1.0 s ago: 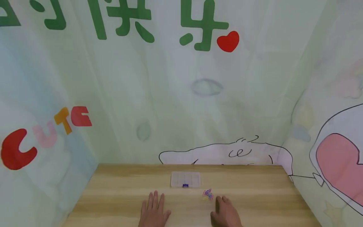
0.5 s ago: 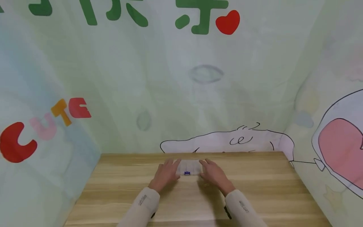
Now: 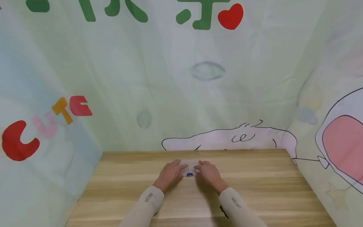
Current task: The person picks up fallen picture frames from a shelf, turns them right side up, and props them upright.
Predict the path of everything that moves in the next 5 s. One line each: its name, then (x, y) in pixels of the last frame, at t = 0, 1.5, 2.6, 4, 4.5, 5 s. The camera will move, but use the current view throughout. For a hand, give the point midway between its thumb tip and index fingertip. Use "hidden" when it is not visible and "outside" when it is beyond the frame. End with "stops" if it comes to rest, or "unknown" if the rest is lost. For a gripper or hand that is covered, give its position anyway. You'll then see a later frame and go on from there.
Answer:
clear plastic compartment box: (190, 169) (189, 169) (190, 170) (186, 177) stops
left hand: (178, 169) (179, 170) (179, 169) (171, 174) (172, 173) (171, 171)
right hand: (188, 170) (184, 173) (188, 168) (185, 176) (184, 167) (185, 163)

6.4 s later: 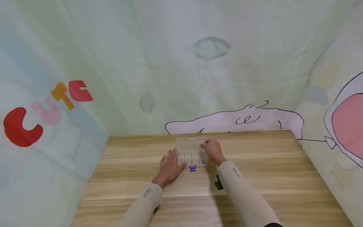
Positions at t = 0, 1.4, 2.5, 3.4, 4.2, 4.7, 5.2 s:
blue paper clip: hidden hidden hidden hidden (217, 160) (204, 160) (203, 161)
right hand: (196, 146) (216, 162) (196, 152) (214, 160) (213, 159) (198, 159) (200, 158)

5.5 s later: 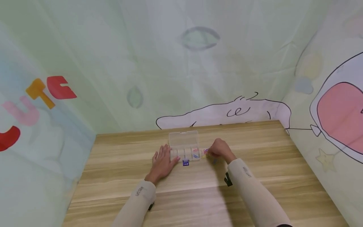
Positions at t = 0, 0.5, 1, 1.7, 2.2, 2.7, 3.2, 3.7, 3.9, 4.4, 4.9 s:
blue paper clip: hidden hidden (208, 153) (196, 154) hidden hidden hidden hidden hidden hidden hidden
yellow paper clip: hidden hidden hidden hidden hidden hidden hidden hidden (210, 153) (196, 154) (191, 156)
right hand: (205, 153) (208, 160) (203, 155) (189, 153) (193, 152) (205, 153) (207, 154) (207, 153) (207, 153) (190, 152) (185, 154)

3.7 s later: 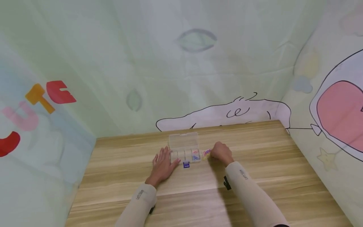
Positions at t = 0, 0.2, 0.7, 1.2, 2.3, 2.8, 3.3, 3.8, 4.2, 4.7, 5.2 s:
yellow paper clip: hidden (210, 154) (196, 155) (191, 157) stops
blue paper clip: hidden hidden hidden hidden hidden hidden (210, 154) (212, 153) (205, 153) (197, 157) hidden
right hand: (208, 155) (207, 155) (190, 154) (185, 156) (204, 150) (202, 152) (203, 152) (205, 152) (199, 150) (191, 154) (191, 154)

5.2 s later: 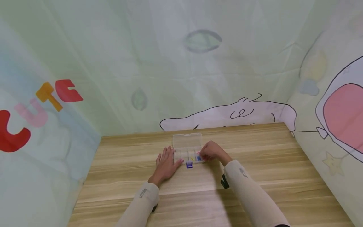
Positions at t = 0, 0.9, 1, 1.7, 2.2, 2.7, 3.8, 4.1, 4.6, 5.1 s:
pink paper clip: hidden hidden hidden (213, 154) (214, 153) (210, 151) (201, 151) hidden hidden hidden
right hand: (193, 154) (208, 153) (207, 153) (209, 153) (211, 152) (207, 150) (196, 149) (201, 149) (208, 155) (209, 155)

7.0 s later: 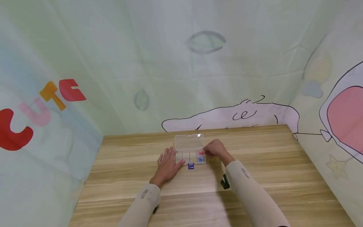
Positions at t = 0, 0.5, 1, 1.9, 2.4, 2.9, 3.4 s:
yellow paper clip: hidden hidden hidden (216, 158) (206, 155) (195, 157) (194, 159)
right hand: (197, 149) (200, 151) (210, 156) (213, 157) (201, 154) (190, 155) (194, 153)

